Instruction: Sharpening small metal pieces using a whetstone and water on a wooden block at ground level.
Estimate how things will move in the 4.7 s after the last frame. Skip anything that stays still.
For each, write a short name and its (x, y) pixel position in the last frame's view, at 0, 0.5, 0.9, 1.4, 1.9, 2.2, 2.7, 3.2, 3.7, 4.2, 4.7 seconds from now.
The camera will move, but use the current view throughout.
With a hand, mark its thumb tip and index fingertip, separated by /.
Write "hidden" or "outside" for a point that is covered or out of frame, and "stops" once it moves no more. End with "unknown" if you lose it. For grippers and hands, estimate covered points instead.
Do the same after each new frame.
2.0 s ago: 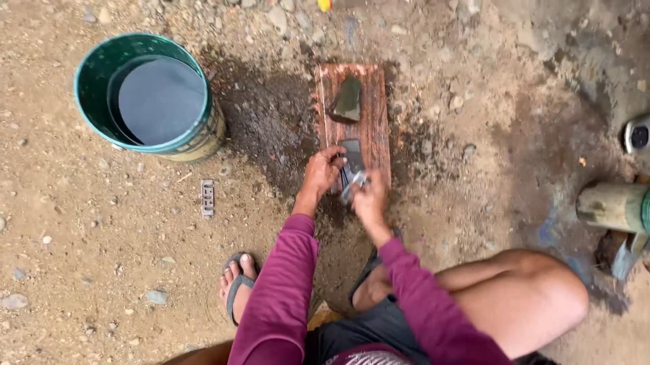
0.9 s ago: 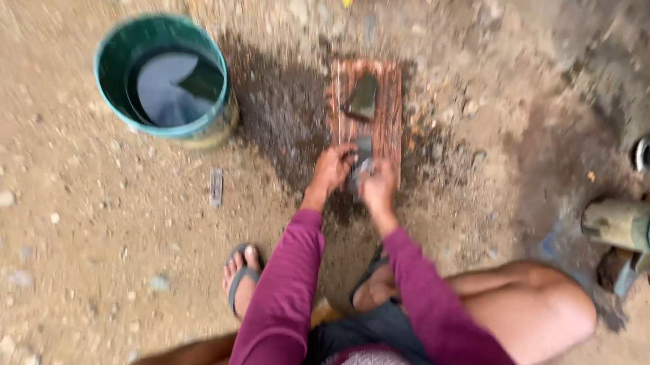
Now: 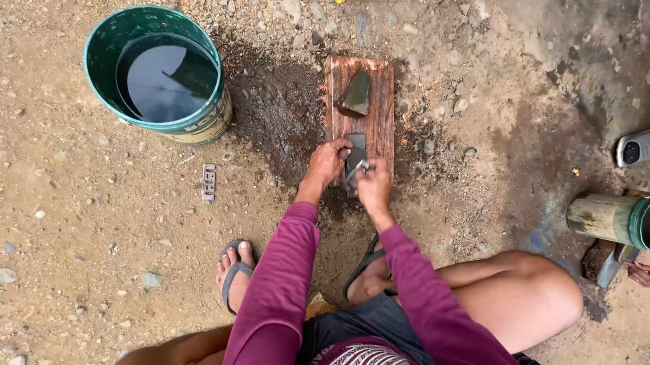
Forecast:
small slotted metal blade: (357, 172) (361, 158) (357, 173) (361, 160) (358, 164) (357, 163) (367, 166) (365, 166) (368, 165) (372, 151) (367, 165)
right hand: (360, 174)/(367, 166) (360, 171)/(367, 164) (359, 168)/(365, 161) (361, 173)/(368, 167) (361, 165)/(370, 157) (360, 168)/(367, 160) (373, 156)/(382, 151) (362, 169)/(379, 152) (362, 172)/(380, 153) (365, 170)/(382, 153) (364, 163)/(382, 144)

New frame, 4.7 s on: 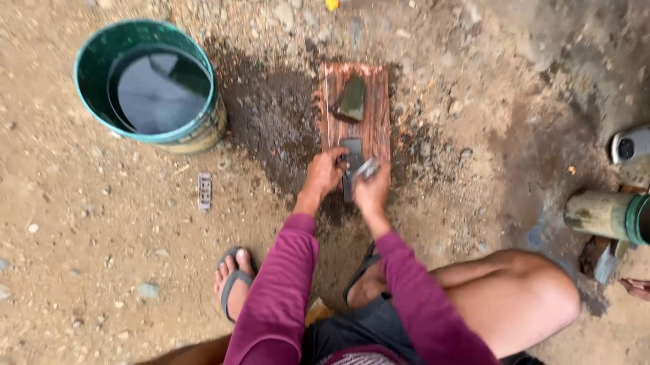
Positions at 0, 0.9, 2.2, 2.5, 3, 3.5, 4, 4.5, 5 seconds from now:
small slotted metal blade: (365, 170) (366, 164) (413, 129) (378, 107) (369, 153) (352, 159) (348, 153) (347, 176) (348, 146)
left hand: (344, 166)/(346, 151) (344, 166)/(347, 151) (398, 167)/(402, 153) (362, 114)/(363, 106) (355, 162)/(330, 158) (337, 179)/(325, 163) (337, 177)/(331, 167) (338, 172)/(332, 162) (339, 182)/(332, 173)
right hand: (362, 169)/(379, 149) (362, 174)/(381, 158) (410, 140)/(427, 104) (422, 114)/(428, 81) (374, 154)/(368, 146) (358, 162)/(355, 146) (352, 157)/(347, 138) (355, 169)/(346, 150) (355, 157)/(346, 138)

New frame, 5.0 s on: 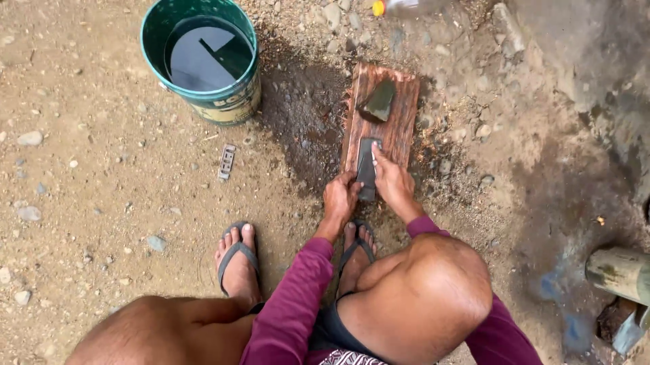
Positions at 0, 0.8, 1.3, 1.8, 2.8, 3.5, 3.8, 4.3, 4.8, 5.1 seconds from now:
small slotted metal blade: (375, 156) (369, 189) (374, 157) (370, 187) (375, 171) (373, 158) (375, 147) (372, 169) (378, 150) (376, 143)
right hand: (379, 167)/(375, 149) (377, 185)/(371, 167) (378, 172)/(375, 154) (377, 183)/(371, 167) (374, 175)/(368, 156) (377, 174)/(379, 152) (376, 162)/(379, 142) (375, 173)/(372, 161) (380, 169)/(377, 160) (379, 162)/(376, 156)

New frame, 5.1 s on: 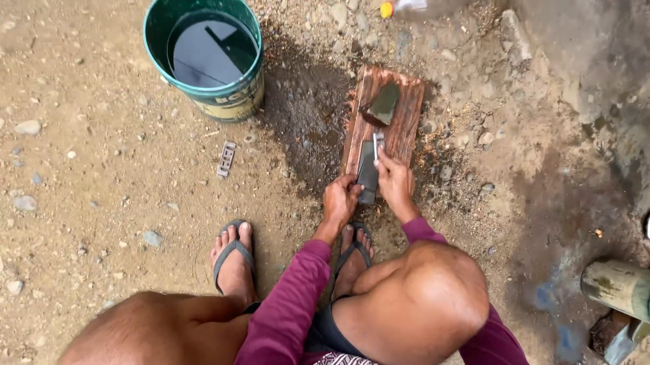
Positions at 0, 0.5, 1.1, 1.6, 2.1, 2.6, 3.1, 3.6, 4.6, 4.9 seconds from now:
small slotted metal blade: (378, 148) (374, 178) (370, 182) (375, 166) (377, 159) (374, 177) (381, 155) (375, 172) (398, 181) (400, 177)
left hand: (359, 189)/(356, 180) (359, 183)/(354, 174) (358, 183)/(354, 174) (361, 190)/(355, 181) (359, 194)/(355, 183) (361, 179)/(356, 169) (361, 194)/(356, 186) (358, 183)/(353, 173) (376, 181)/(379, 168) (375, 177)/(380, 174)
right hand: (379, 167)/(377, 161) (377, 176)/(375, 169) (374, 176)/(370, 171) (378, 184)/(378, 171) (378, 175)/(375, 168) (380, 177)/(376, 171) (380, 179)/(380, 172) (375, 175)/(377, 174) (423, 181)/(412, 179) (421, 180)/(412, 182)

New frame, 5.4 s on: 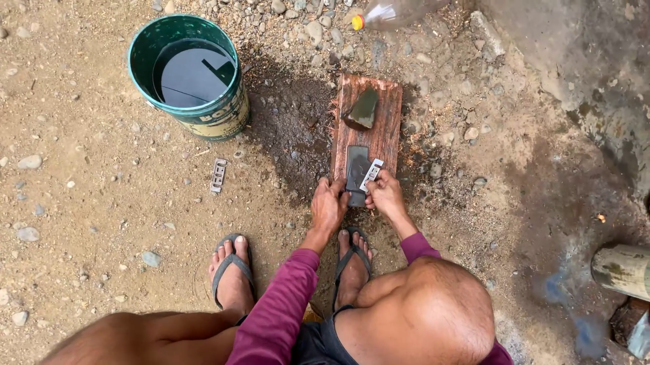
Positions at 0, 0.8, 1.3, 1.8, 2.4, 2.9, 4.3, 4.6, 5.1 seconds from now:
small slotted metal blade: (372, 175) (374, 181) (374, 179) (370, 189) (366, 178) (374, 174) (361, 197) (380, 168) (388, 173)
left hand: (345, 195)/(342, 181) (360, 206)/(334, 181) (359, 200)/(328, 178) (359, 198)/(330, 174) (348, 200)/(330, 178) (314, 188)/(297, 167) (326, 190)/(314, 163) (346, 183)/(339, 173) (372, 194)/(373, 188)
right hand: (369, 183)/(369, 179) (370, 188)/(385, 169) (370, 179)/(384, 160) (370, 181)/(384, 164) (368, 182)/(378, 170) (371, 183)/(381, 171) (368, 180)/(377, 169) (385, 168)/(393, 157) (391, 178)/(403, 159)

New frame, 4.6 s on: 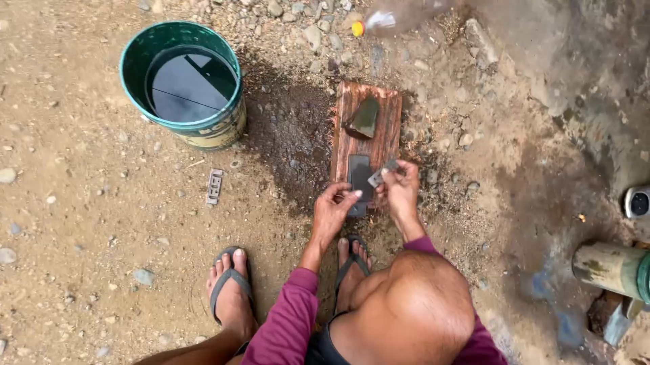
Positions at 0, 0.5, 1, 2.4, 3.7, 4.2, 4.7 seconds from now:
small slotted metal blade: (382, 173) (395, 181) (374, 184) (359, 191) (356, 195) (361, 181) (360, 181)
left hand: (350, 190)/(341, 179) (379, 203)/(380, 197) (363, 196)/(358, 188) (323, 184)/(318, 174) (347, 175)/(353, 162) (346, 181)/(350, 168) (342, 177)/(344, 163)
right hand: (386, 173)/(395, 163) (397, 186)/(408, 166) (375, 191)/(389, 168) (362, 182)/(375, 167) (358, 191)/(366, 179) (357, 188)/(366, 177) (364, 178)/(371, 170)

